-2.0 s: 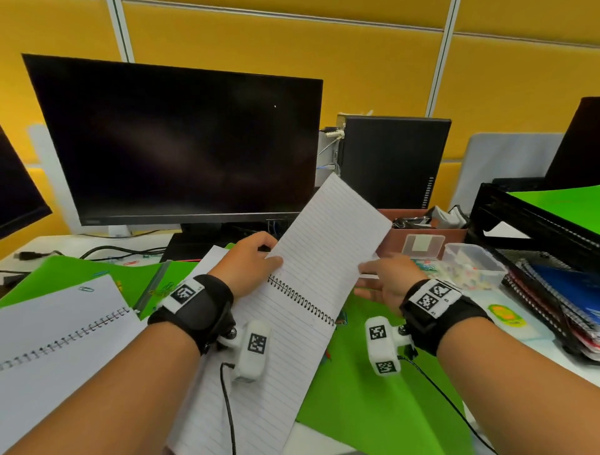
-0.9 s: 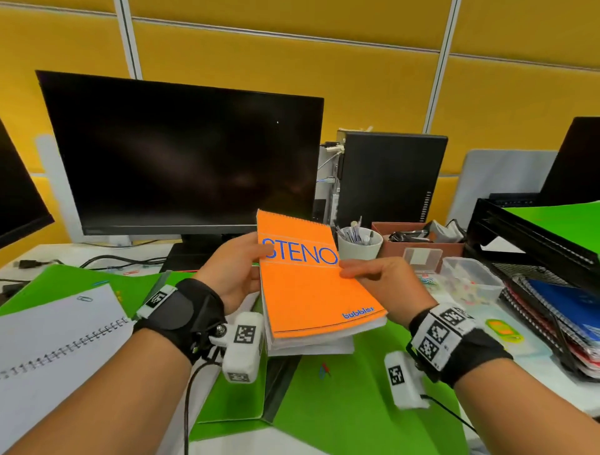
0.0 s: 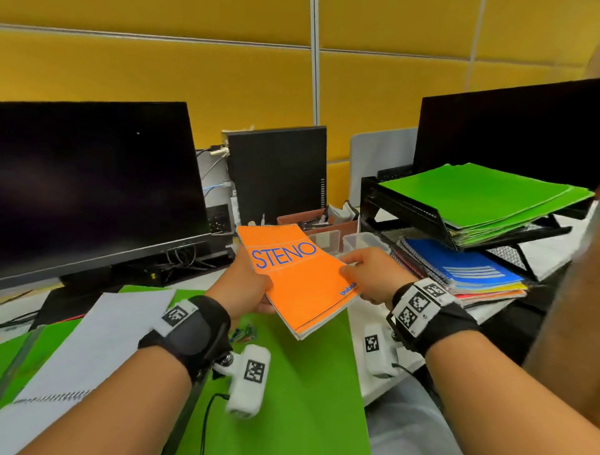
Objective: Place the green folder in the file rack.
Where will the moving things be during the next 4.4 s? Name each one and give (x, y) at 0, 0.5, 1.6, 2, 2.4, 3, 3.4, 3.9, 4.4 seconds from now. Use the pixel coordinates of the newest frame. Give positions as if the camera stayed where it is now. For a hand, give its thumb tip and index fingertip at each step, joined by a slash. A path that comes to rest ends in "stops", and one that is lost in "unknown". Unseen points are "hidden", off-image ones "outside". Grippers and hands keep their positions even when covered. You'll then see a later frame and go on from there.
orange steno notebook: (296, 276) (368, 261) (459, 265) (456, 264) (443, 259) (446, 258) (428, 251) stops
left hand: (267, 284)/(274, 247) (333, 262)/(340, 258) (447, 261)/(420, 244) (461, 270)/(426, 249) (473, 292)/(448, 264) (452, 283)/(438, 263) (425, 274)/(418, 273) (225, 314)/(223, 317) (224, 340)/(226, 327)
right hand: (346, 270)/(335, 271) (418, 264)/(412, 260) (506, 267)/(501, 255) (490, 274)/(483, 268) (452, 265)/(469, 264) (459, 271)/(468, 265) (448, 281)/(462, 286) (278, 326)/(279, 307) (246, 343)/(243, 329)

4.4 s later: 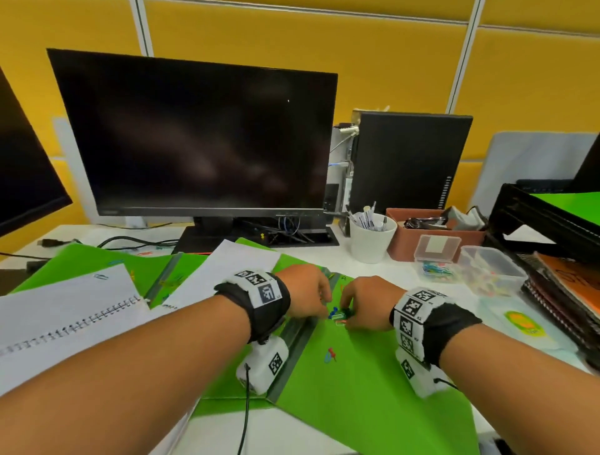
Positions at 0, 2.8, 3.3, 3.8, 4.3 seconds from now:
bunch of colored paper clips: (338, 316) (437, 265) hidden hidden hidden
left hand: (327, 314)/(329, 302) (412, 253)/(414, 260) (326, 289)/(322, 291) (333, 324)/(329, 313) (329, 319)/(317, 313)
right hand: (345, 324)/(342, 310) (442, 254)/(443, 257) (361, 303)/(360, 291) (342, 291)/(343, 286) (349, 294)/(353, 291)

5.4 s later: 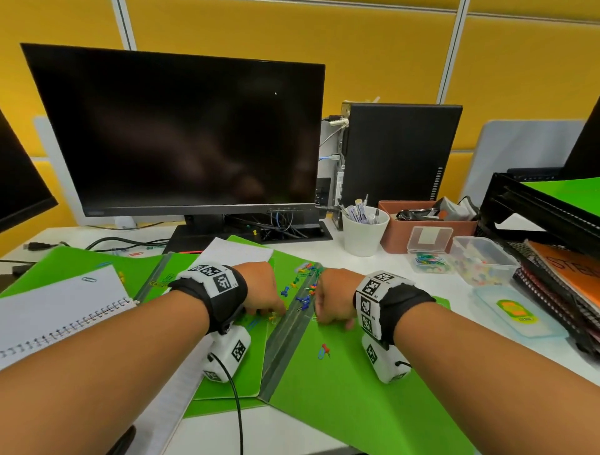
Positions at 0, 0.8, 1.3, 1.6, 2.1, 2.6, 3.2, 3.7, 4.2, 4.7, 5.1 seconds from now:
tangled bunch of paper clips: (298, 280) (300, 275) (314, 278) (314, 277) hidden hidden hidden (362, 277) (400, 264) (423, 278) (431, 279)
left hand: (285, 308)/(268, 311) (291, 275)/(291, 267) (308, 280)/(304, 273) (305, 278)/(300, 275) (322, 277)/(318, 272) (321, 278)/(317, 272) (317, 269)/(314, 272) (357, 259)/(362, 261) (392, 254)/(397, 257) (420, 267)/(425, 266) (429, 274)/(432, 271)
right hand: (325, 317)/(325, 317) (330, 314)/(329, 315) (335, 310)/(333, 313) (337, 312)/(336, 311) (349, 307)/(349, 307) (356, 308)/(356, 307) (356, 306)/(357, 305) (370, 266)/(369, 262) (399, 271)/(402, 265) (433, 275)/(438, 268) (436, 274)/(446, 268)

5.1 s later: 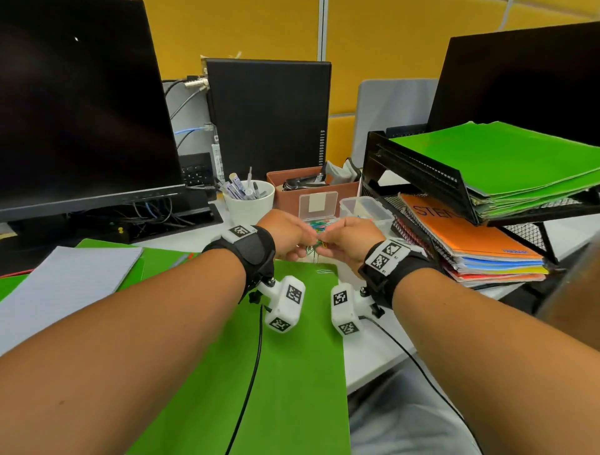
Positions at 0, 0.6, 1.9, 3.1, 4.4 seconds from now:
tangled bunch of paper clips: (314, 248) (317, 223) hidden hidden hidden
left hand: (312, 243)/(315, 240) (305, 221)/(310, 213) (175, 284)/(169, 292) (213, 311)/(210, 316) (299, 215)/(300, 223)
right hand: (321, 241)/(328, 233) (323, 200)/(321, 201) (195, 365)/(203, 339) (240, 303)/(238, 303) (374, 192)/(378, 199)

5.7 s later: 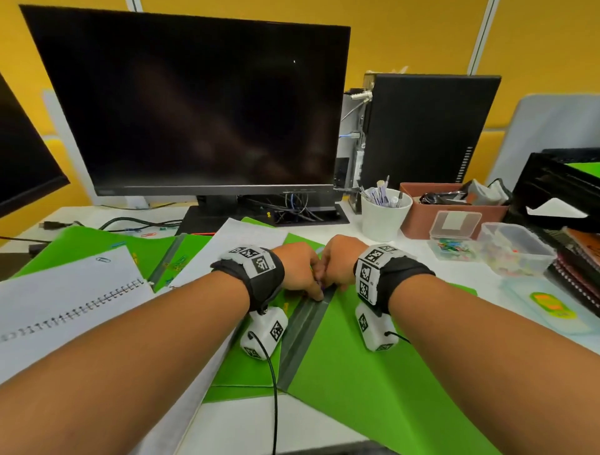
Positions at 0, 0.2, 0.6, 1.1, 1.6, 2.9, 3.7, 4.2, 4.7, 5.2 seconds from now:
few blue push pins: hidden (321, 287) (327, 286) (327, 287) (363, 255) (514, 226) hidden hidden hidden hidden
left hand: (322, 297)/(317, 283) (315, 290)/(314, 285) (329, 299)/(322, 284) (319, 287)/(317, 288) (360, 259)/(360, 259) (514, 229)/(519, 225) (440, 261)/(442, 264) (430, 261)/(433, 265) (390, 224)/(392, 228) (310, 275)/(310, 281)
right hand: (321, 288)/(323, 279) (325, 284)/(327, 281) (332, 291)/(333, 285) (342, 291)/(343, 284) (401, 273)/(399, 270) (519, 233)/(520, 226) (460, 296)/(463, 289) (468, 278)/(468, 278) (446, 228)/(444, 226) (321, 312)/(330, 293)

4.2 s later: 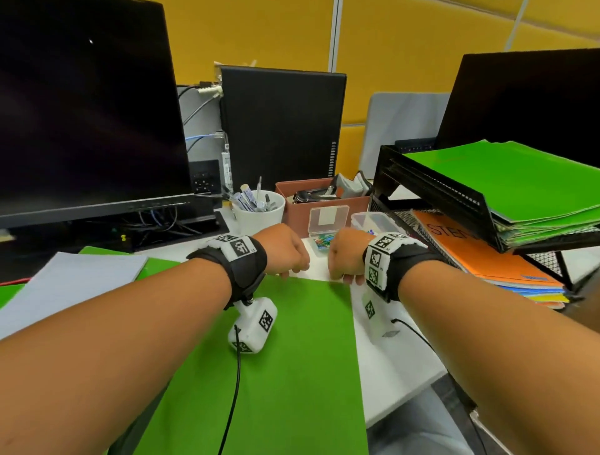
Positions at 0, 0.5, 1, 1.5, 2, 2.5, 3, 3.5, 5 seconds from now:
left hand: (304, 264)/(307, 268) (255, 233)/(258, 237) (167, 311)/(169, 318) (154, 353)/(161, 339) (152, 349)/(156, 343) (165, 330)/(170, 320) (190, 320)/(186, 316) (289, 236)/(291, 240) (243, 221)/(244, 231)
right hand: (342, 273)/(343, 272) (318, 226)/(318, 224) (180, 356)/(196, 326) (164, 354)/(186, 322) (182, 345)/(186, 338) (196, 329)/(195, 327) (254, 287)/(257, 285) (321, 235)/(322, 235) (268, 248)/(271, 248)

